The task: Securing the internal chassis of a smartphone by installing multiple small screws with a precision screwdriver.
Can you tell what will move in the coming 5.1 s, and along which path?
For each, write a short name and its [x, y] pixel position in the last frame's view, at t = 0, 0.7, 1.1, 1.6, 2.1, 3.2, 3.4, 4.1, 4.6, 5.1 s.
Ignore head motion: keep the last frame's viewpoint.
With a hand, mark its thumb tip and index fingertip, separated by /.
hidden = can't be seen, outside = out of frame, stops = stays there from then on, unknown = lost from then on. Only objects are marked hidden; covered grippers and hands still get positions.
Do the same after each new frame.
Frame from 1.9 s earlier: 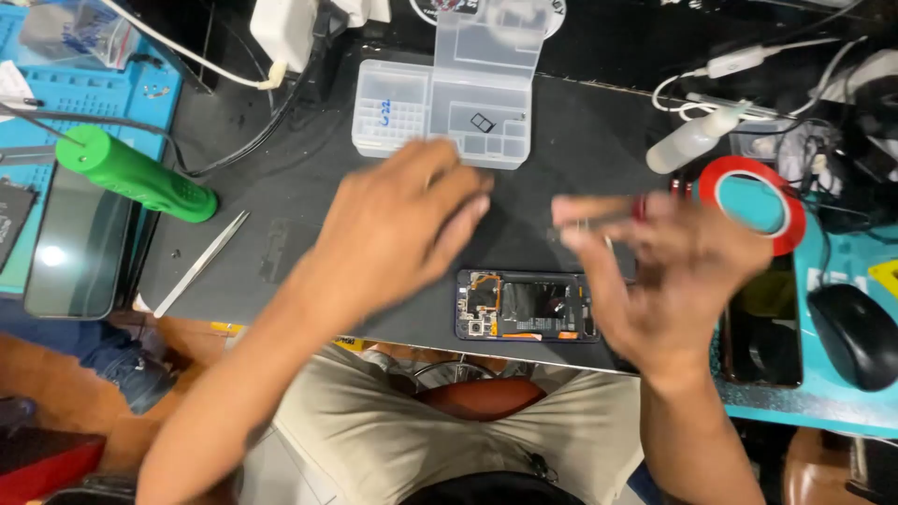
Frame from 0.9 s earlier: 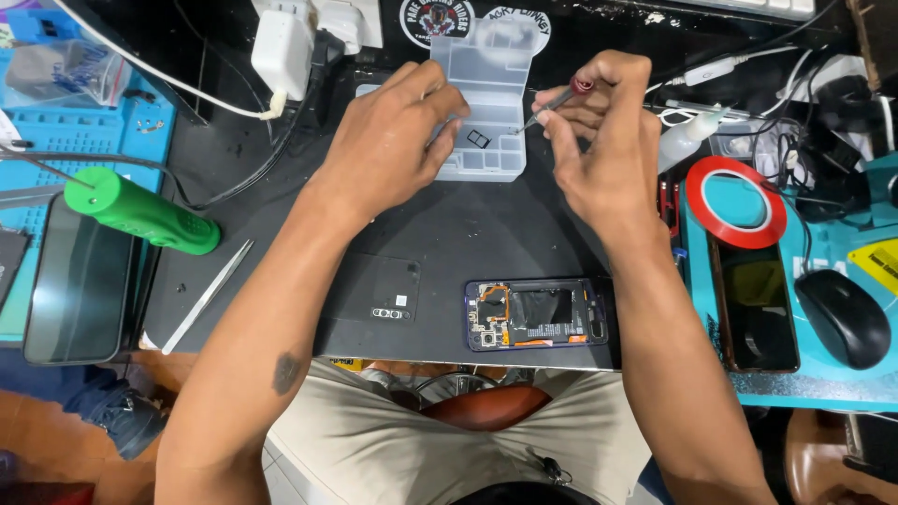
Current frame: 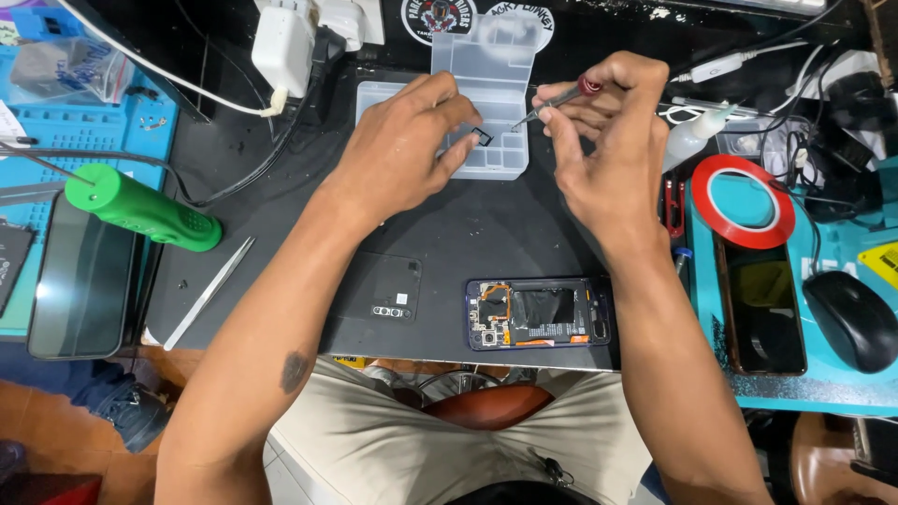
precision screwdriver with red cap: [556, 102] [581, 187] [582, 220] [571, 224] [613, 125] [568, 110] [569, 127] [578, 169] [572, 177] [567, 183]
left hand: [472, 140]/[472, 122] [518, 214]/[508, 212] [495, 223]/[499, 236] [466, 205]/[474, 220] [456, 123]/[458, 113] [458, 142]/[462, 131] [486, 172]/[487, 149] [496, 179]/[503, 178] [500, 189]/[504, 181] [506, 203]/[513, 189]
right hand: [548, 106]/[593, 87] [573, 194]/[642, 186] [575, 228]/[644, 222] [560, 235]/[625, 228] [604, 127]/[677, 125] [558, 112]/[614, 100] [560, 127]/[622, 120] [574, 172]/[649, 174] [574, 176]/[642, 172] [558, 187]/[635, 182]

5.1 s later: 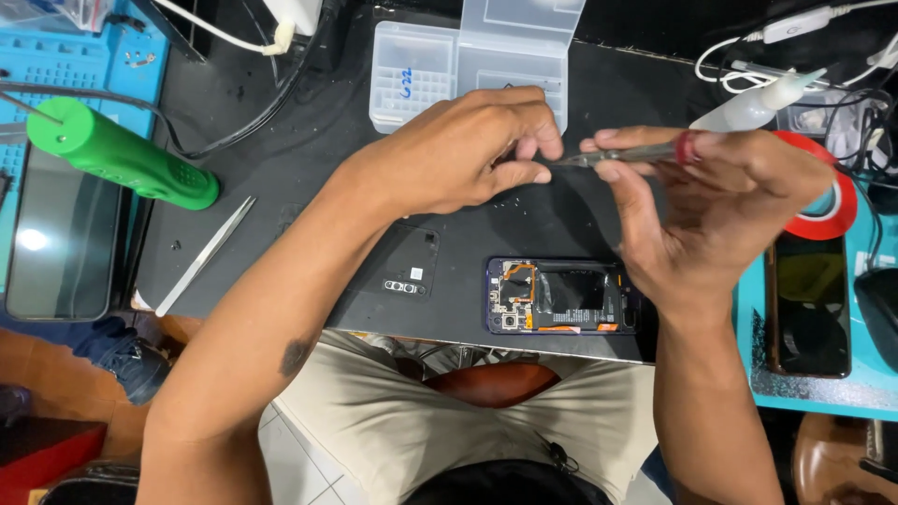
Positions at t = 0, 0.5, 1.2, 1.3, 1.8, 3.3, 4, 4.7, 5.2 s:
precision screwdriver with red cap: [624, 154] [534, 299] [520, 304] [522, 297] [513, 305] [523, 307] [517, 299] [516, 292] [516, 292]
left hand: [539, 175]/[548, 159] [503, 133]/[506, 114] [499, 120]/[506, 102] [498, 119]/[501, 104] [488, 99]/[490, 85] [500, 64]/[529, 83] [497, 67]/[518, 85] stops
right hand: [609, 159]/[716, 157] [516, 313]/[553, 295] [497, 315]/[549, 305] [492, 321]/[554, 294] [499, 328]/[536, 316] [518, 318]/[546, 313] [507, 318]/[534, 298] [504, 315]/[535, 289] [504, 312]/[534, 288]

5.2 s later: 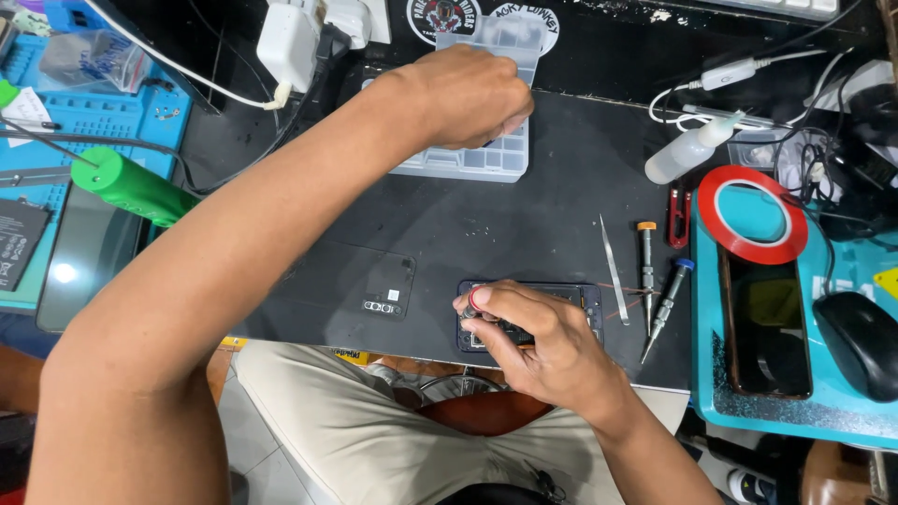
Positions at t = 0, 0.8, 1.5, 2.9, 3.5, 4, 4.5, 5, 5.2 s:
precision screwdriver with red cap: [473, 304] [530, 288] [610, 312] [530, 316] [528, 331] [508, 327] [508, 342] [478, 344] [486, 338]
left hand: [468, 109]/[483, 127] [470, 144]/[457, 144] [458, 209]/[463, 210] [467, 293]/[454, 297] [463, 310]/[438, 311] [457, 319]/[438, 314] [421, 340]/[406, 329] [454, 345]/[431, 350] [457, 344]/[436, 343]
right hand: [466, 325]/[483, 299] [513, 299]/[575, 286] [583, 318]/[661, 317] [508, 310]/[584, 325] [505, 326]/[583, 354] [480, 326]/[552, 335] [488, 349]/[534, 337] [472, 364]/[490, 349] [464, 366]/[513, 346]

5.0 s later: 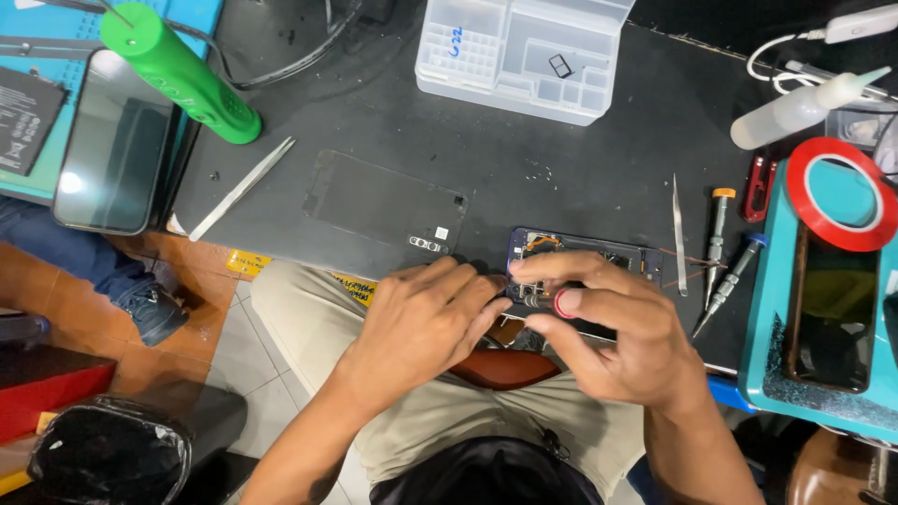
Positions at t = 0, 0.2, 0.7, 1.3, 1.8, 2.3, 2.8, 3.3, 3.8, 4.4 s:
precision screwdriver with red cap: [544, 299] [550, 294] [557, 304] [536, 304] [749, 303] [753, 307] [740, 306] [625, 270] [597, 259] [563, 237]
left hand: [506, 298]/[478, 300] [509, 297]/[484, 293] [510, 297]/[489, 292] [508, 297]/[485, 296] [496, 176]/[532, 171] [519, 140]/[522, 168] [535, 160]/[528, 153] [509, 251]/[498, 249] [519, 254]/[506, 246] [506, 242]/[504, 237]
right hand: [531, 319]/[562, 306] [519, 321]/[583, 306] [542, 320]/[583, 318] [517, 318]/[554, 301] [708, 292]/[816, 311] [709, 299]/[819, 318] [706, 294]/[813, 318] [580, 262]/[712, 285] [553, 255]/[671, 259] [538, 253]/[588, 237]

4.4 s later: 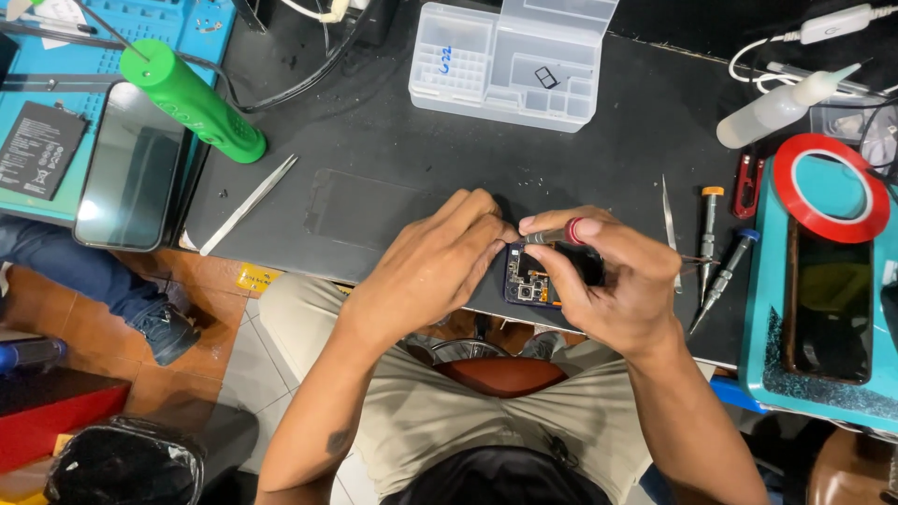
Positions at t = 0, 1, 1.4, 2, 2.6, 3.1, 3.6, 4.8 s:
precision screwdriver with red cap: [553, 236] [545, 223] [547, 218] [536, 220] [671, 222] [764, 290] [769, 295] [762, 294]
left hand: [500, 244]/[498, 239] [527, 310]/[517, 230] [525, 307]/[509, 235] [526, 308]/[514, 230] [524, 287]/[518, 218] [544, 75]/[552, 74] [540, 73]/[555, 82] [547, 73]/[536, 57]
right hand: [531, 253]/[575, 234] [512, 245]/[552, 224] [529, 229]/[565, 209] [515, 241]/[555, 199] [632, 225]/[752, 231] [736, 285]/[849, 304] [743, 287]/[851, 312] [736, 285]/[831, 294]

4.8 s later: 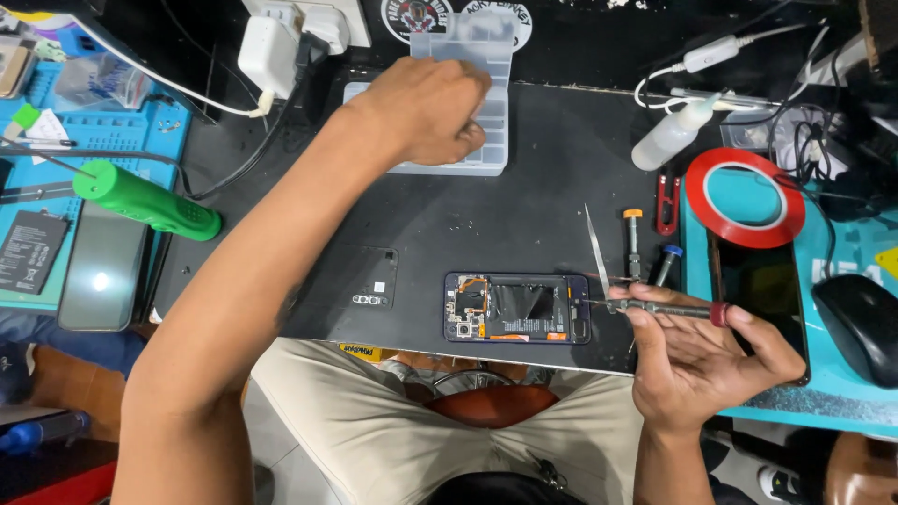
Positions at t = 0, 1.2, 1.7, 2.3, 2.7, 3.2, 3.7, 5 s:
precision screwdriver with red cap: [664, 309] [674, 316] [685, 317] [643, 283] [626, 291] [616, 286] [617, 291] [584, 196]
left hand: [467, 125]/[456, 112] [571, 294]/[563, 295] [585, 296]/[575, 285] [560, 359]/[577, 303] [552, 341]/[574, 309] [554, 338]/[571, 310] [543, 343]/[558, 329] [431, 107]/[434, 96]
right hand: [642, 303]/[719, 303] [646, 312]/[760, 311] [643, 307]/[762, 322] [619, 298]/[685, 277] [602, 311]/[657, 288] [594, 299]/[638, 288] [597, 305]/[636, 281] [553, 207]/[634, 190]

